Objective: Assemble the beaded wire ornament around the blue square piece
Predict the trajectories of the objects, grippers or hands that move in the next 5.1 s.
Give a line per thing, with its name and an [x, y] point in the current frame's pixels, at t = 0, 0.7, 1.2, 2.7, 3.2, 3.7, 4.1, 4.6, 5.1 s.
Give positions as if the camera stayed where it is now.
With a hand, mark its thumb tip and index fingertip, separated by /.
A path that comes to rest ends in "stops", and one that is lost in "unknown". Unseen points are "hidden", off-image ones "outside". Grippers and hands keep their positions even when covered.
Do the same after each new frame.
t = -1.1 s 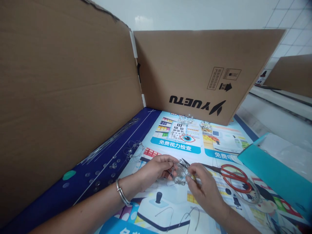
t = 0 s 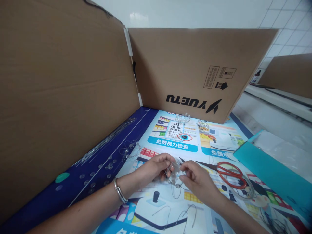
left hand: [172, 161]/[175, 163] [172, 161]/[172, 163] [173, 163]/[172, 163] [173, 172]/[173, 165] [176, 169]/[173, 165] [171, 164]/[169, 159] [170, 165]/[169, 162] [174, 169]/[176, 164] [179, 184]/[177, 161]
right hand: [184, 177]/[182, 172] [188, 167]/[185, 165] [192, 163]/[187, 166] [193, 162]/[189, 165] [185, 173]/[187, 163] [193, 165]/[189, 161] [193, 165]/[189, 161] [192, 167]/[189, 161] [190, 168]/[190, 158]

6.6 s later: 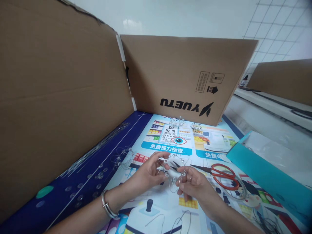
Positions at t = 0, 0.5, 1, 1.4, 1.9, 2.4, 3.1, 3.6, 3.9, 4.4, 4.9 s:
left hand: [168, 177]/[169, 155] [168, 177]/[168, 155] [167, 174]/[168, 154] [167, 174]/[167, 155] [166, 171]/[167, 154] [165, 168]/[166, 153] [167, 178]/[168, 152] [165, 176]/[168, 150] [165, 174]/[168, 150] [164, 176]/[168, 156] [163, 171]/[163, 145]
right hand: [180, 183]/[179, 172] [180, 182]/[180, 172] [180, 182]/[180, 172] [179, 183]/[180, 173] [179, 183]/[181, 171] [178, 183]/[182, 172] [179, 181]/[182, 170] [179, 183]/[182, 170] [179, 182]/[181, 170] [178, 177]/[182, 169] [180, 177]/[180, 166]

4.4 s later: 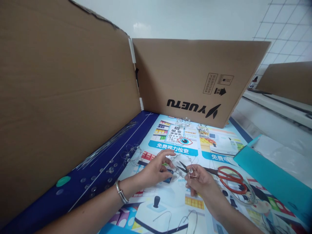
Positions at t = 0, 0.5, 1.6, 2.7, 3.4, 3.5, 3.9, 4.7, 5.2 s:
beaded wire ornament: [181, 168] [180, 167] [169, 186] [171, 189] [170, 186] [171, 186] [170, 186] [170, 184] [167, 182]
left hand: [172, 175]/[175, 155] [171, 170]/[171, 144] [152, 171]/[166, 165] [165, 177]/[165, 170] [164, 174]/[164, 168] [164, 174]/[164, 169] [164, 172]/[165, 168] [162, 178]/[165, 167] [157, 169]/[159, 161]
right hand: [186, 176]/[188, 169] [187, 176]/[187, 166] [186, 188]/[177, 184] [186, 187]/[177, 183] [190, 184]/[176, 184] [190, 185]/[174, 184] [190, 186]/[169, 177] [190, 185]/[176, 177] [188, 185]/[177, 176]

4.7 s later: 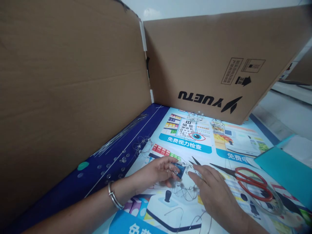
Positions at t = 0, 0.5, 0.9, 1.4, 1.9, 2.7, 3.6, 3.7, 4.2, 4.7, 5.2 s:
beaded wire ornament: [184, 182] [180, 179] [181, 179] [184, 178] [184, 184] [178, 179] [178, 177] [177, 176] [176, 176] [175, 178] [174, 180]
yellow-handled pliers: [200, 167] [200, 167] [200, 167] [207, 179] [191, 182] hidden [206, 164] stops
left hand: [176, 175]/[179, 163] [170, 164]/[171, 156] [171, 164]/[172, 156] [174, 167]/[176, 158] [174, 170]/[178, 162] [170, 166]/[175, 158] [170, 161]/[171, 157] [169, 161]/[171, 158] [166, 160]/[169, 158] [164, 158]/[169, 157] [161, 168]/[172, 172]
right hand: [205, 185]/[190, 175] [203, 185]/[191, 174] [203, 183]/[193, 173] [203, 163]/[197, 160] [199, 146]/[180, 157] [185, 156]/[178, 164] [189, 163]/[187, 161] [190, 164]/[187, 162] [191, 162]/[188, 161] [191, 162]/[188, 161] [191, 187]/[183, 180]

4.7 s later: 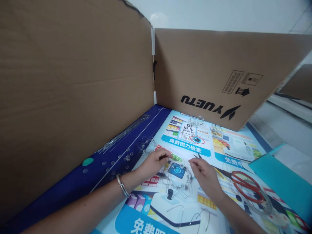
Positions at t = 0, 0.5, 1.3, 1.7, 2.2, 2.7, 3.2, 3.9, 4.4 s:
left hand: [169, 158]/[173, 157] [167, 168]/[176, 172] [168, 168]/[176, 171] [171, 167]/[177, 172] [171, 168]/[181, 167] [167, 167]/[176, 160] [168, 163]/[171, 163] [162, 168]/[168, 172] [161, 169]/[169, 172]
right hand: [193, 164]/[190, 163] [194, 186]/[186, 180] [195, 183]/[186, 178] [196, 181]/[187, 176] [197, 182]/[188, 172] [197, 184]/[191, 171] [201, 183]/[194, 174] [204, 179]/[198, 177] [202, 179]/[196, 178]

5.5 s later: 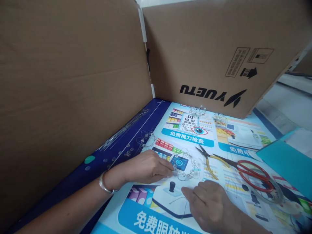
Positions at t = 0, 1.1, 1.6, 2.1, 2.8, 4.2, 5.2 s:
right hand: [192, 199]/[184, 192] [186, 200]/[182, 184] [188, 192]/[181, 186] [190, 192]/[182, 187] [190, 194]/[183, 187] [193, 194]/[187, 194] [193, 193]/[183, 190]

